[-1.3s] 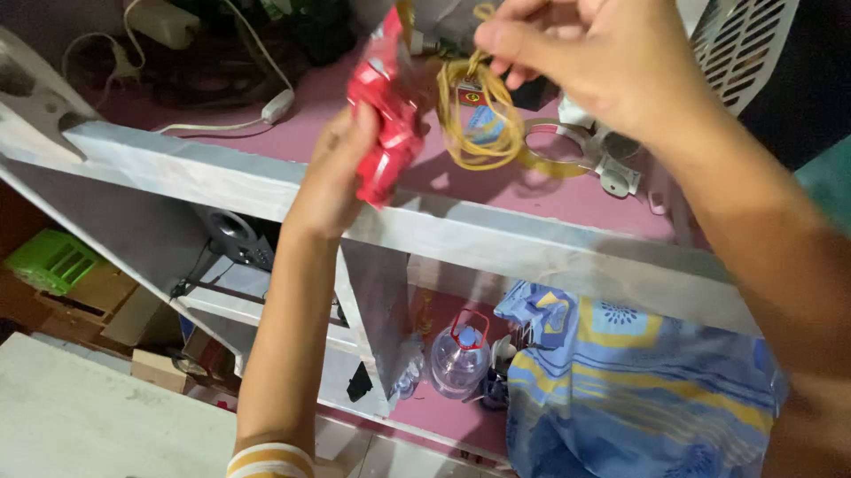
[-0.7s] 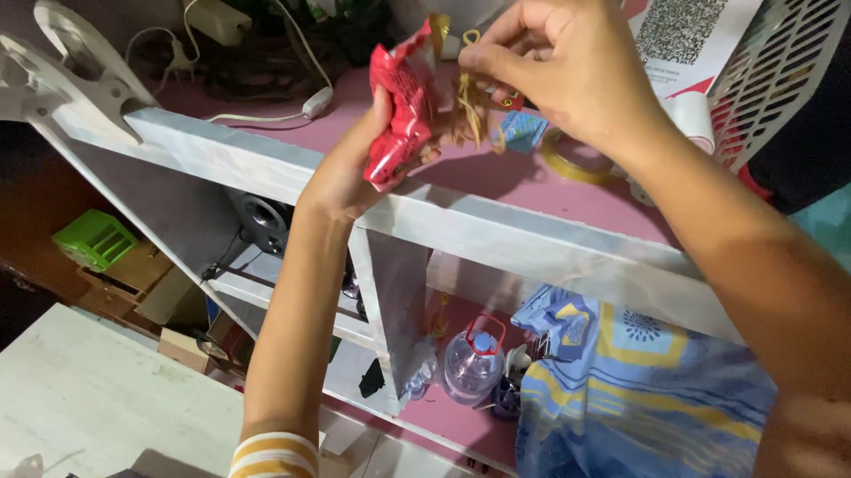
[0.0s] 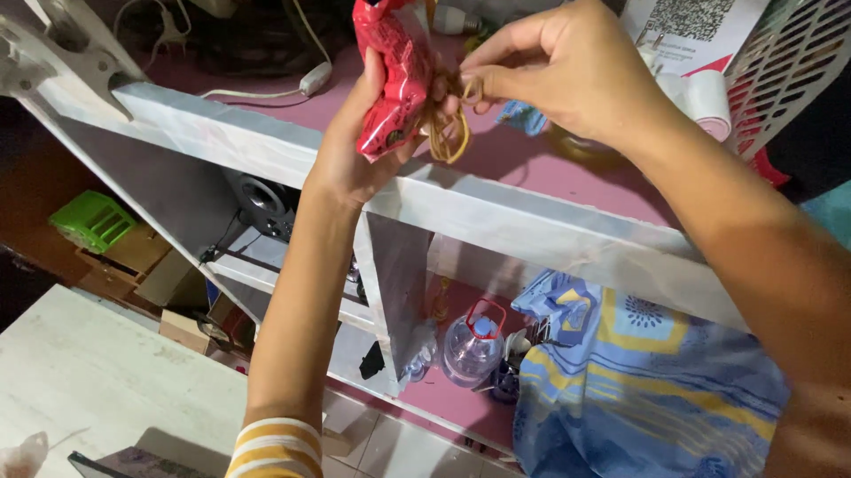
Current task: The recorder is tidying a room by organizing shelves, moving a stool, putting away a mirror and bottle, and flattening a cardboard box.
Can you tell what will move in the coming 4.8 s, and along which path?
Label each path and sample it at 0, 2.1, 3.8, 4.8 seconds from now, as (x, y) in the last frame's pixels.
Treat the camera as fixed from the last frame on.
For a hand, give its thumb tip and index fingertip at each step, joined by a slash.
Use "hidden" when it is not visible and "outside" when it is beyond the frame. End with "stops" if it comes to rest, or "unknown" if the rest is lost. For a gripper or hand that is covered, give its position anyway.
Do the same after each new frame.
red snack packet: (392, 77) (487, 65) (514, 240) outside
bunch of yellow rubber bands: (448, 119) (502, 107) hidden hidden
left hand: (364, 57)/(435, 63) (482, 32)/(506, 68) (507, 262)/(487, 239) outside
right hand: (476, 83)/(468, 74) (640, 78)/(627, 72) unknown

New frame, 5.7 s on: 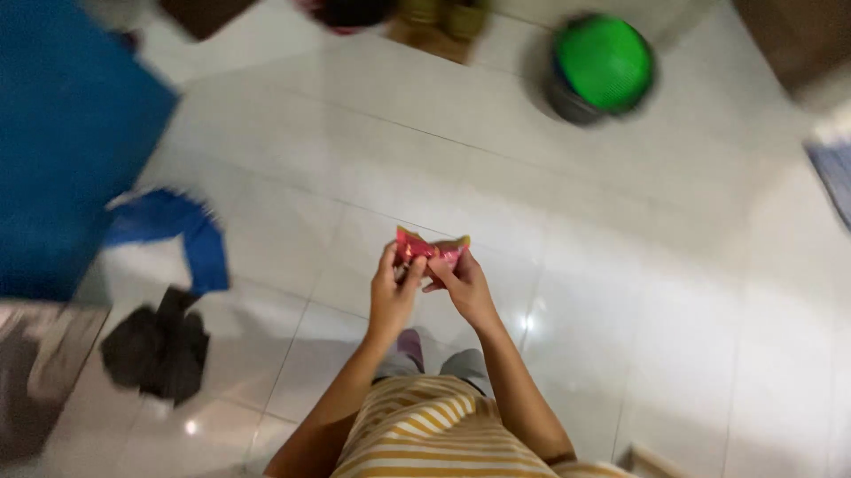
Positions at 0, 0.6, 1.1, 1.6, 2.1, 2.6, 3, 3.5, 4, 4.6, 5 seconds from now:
red snack packet: (431, 252) (292, 57) outside outside outside outside outside outside outside outside outside
single yellow rubber band: (433, 252) (295, 55) outside outside outside outside outside outside outside outside outside
left hand: (425, 258)/(416, 240) (285, 48)/(276, 56) outside outside outside outside outside outside outside outside outside
right hand: (439, 257)/(432, 244) (298, 62)/(296, 60) outside outside outside outside outside outside outside outside outside

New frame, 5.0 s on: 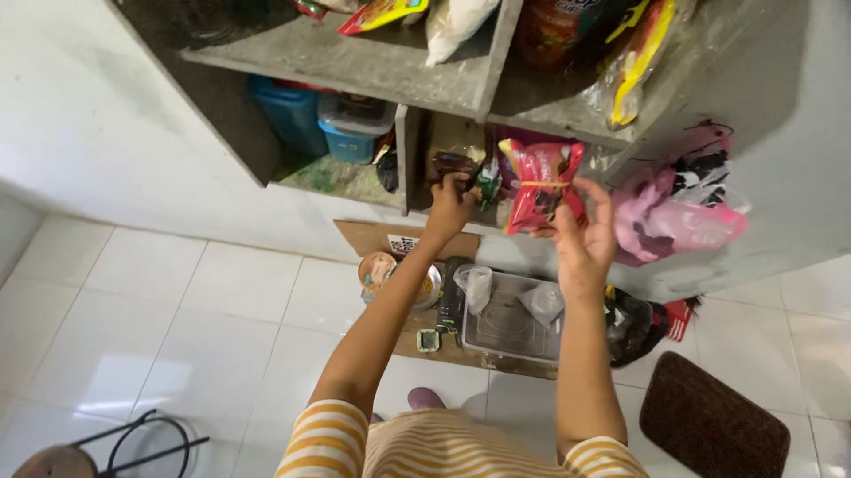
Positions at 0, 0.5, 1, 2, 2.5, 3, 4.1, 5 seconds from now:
red snack packet: (541, 183) (568, 96) outside (589, 86) (608, 72) (603, 60) hidden hidden
single yellow rubber band: (543, 185) (564, 78) hidden hidden hidden hidden hidden hidden
left hand: (472, 195)/(463, 176) (516, 202)/(514, 186) (595, 68)/(611, 6) (588, 166)/(580, 139) (575, 105)/(582, 53) (569, 106)/(569, 65) outside outside
right hand: (563, 209)/(578, 181) (590, 103)/(597, 80) outside (599, 74)/(615, 43) (632, 80)/(656, 48) (592, 91)/(640, 50) outside (90, 477)/(95, 449)

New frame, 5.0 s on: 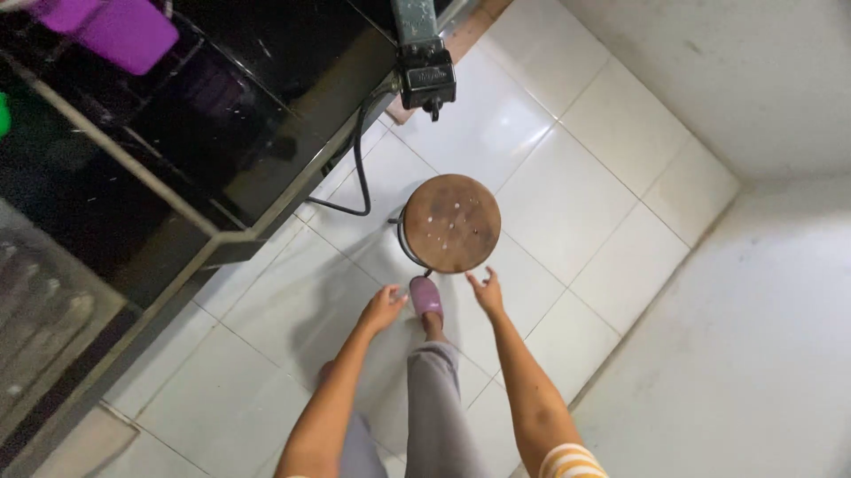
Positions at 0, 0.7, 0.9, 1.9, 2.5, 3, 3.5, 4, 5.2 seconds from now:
round wooden stool: (451, 223) (442, 226) (413, 269) outside outside (78, 472) outside outside hidden
left hand: (407, 296)/(397, 283) (412, 249)/(398, 256) (388, 294)/(374, 303) outside outside/(118, 476) outside outside outside outside
right hand: (465, 273)/(487, 267) (477, 212)/(484, 217) (445, 239)/(449, 241) (154, 454)/(178, 443) (89, 422)/(95, 417) (164, 379)/(160, 385) (149, 428)/(165, 409) outside outside

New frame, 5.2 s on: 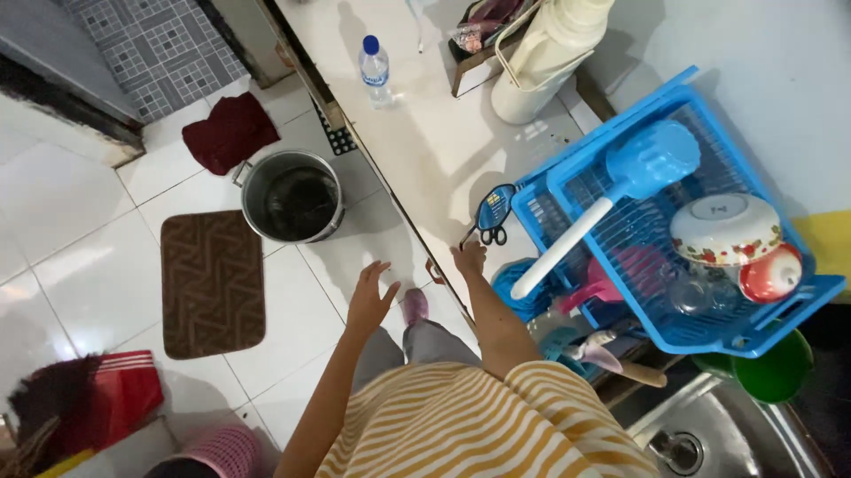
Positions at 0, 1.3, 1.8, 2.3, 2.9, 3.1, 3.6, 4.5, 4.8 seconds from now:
black-framed side mirror: (493, 208) (434, 186) (468, 275) (537, 346) (604, 247) (496, 152) (271, 77) (60, 222) outside
small water bottle with blue cap: (375, 72) (375, 72) (375, 72) (375, 72) (375, 72) (375, 72) (375, 72) (165, 207) (14, 272)
black-handled scissors: (492, 228) (473, 221) (490, 323) hidden hidden hidden hidden hidden hidden
left hand: (399, 285)/(387, 264) (419, 226)/(421, 228) (439, 293)/(432, 304) (492, 352)/(485, 355) (547, 287)/(559, 290) (471, 210)/(482, 213) (300, 142)/(317, 147) (162, 248)/(171, 244) (42, 329)/(50, 323)
right hand: (451, 244)/(474, 244) (465, 238)/(490, 231) (466, 325)/(500, 330) (536, 388)/(571, 392) (634, 289)/(648, 279) (546, 196)/(544, 172) (342, 43)/(364, 1) (147, 208)/(144, 190) outside

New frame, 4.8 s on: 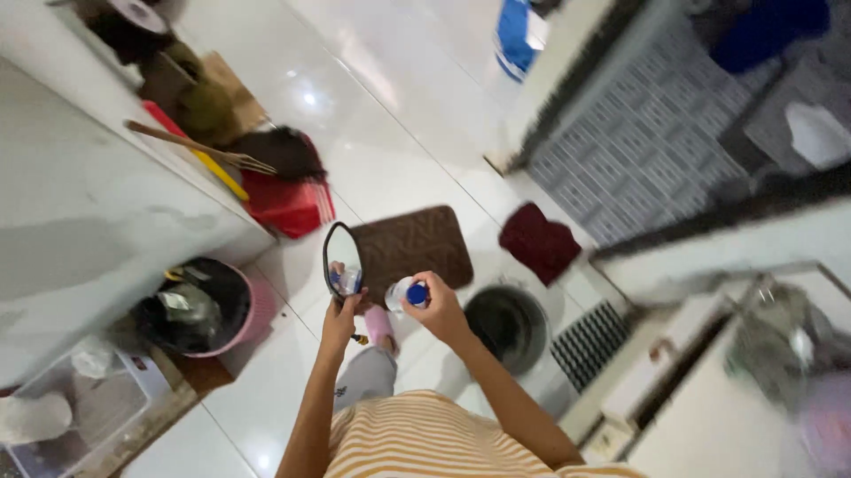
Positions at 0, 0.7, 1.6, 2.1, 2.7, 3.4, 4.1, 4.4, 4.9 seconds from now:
black-framed side mirror: (343, 262) (347, 61) outside outside outside outside outside outside outside
small water bottle with blue cap: (408, 293) (382, 47) outside outside outside outside outside outside outside
left hand: (355, 297)/(359, 289) (352, 84)/(353, 88) outside outside outside outside outside outside outside
right hand: (403, 301)/(415, 285) (382, 43)/(393, 37) outside outside outside outside outside outside outside

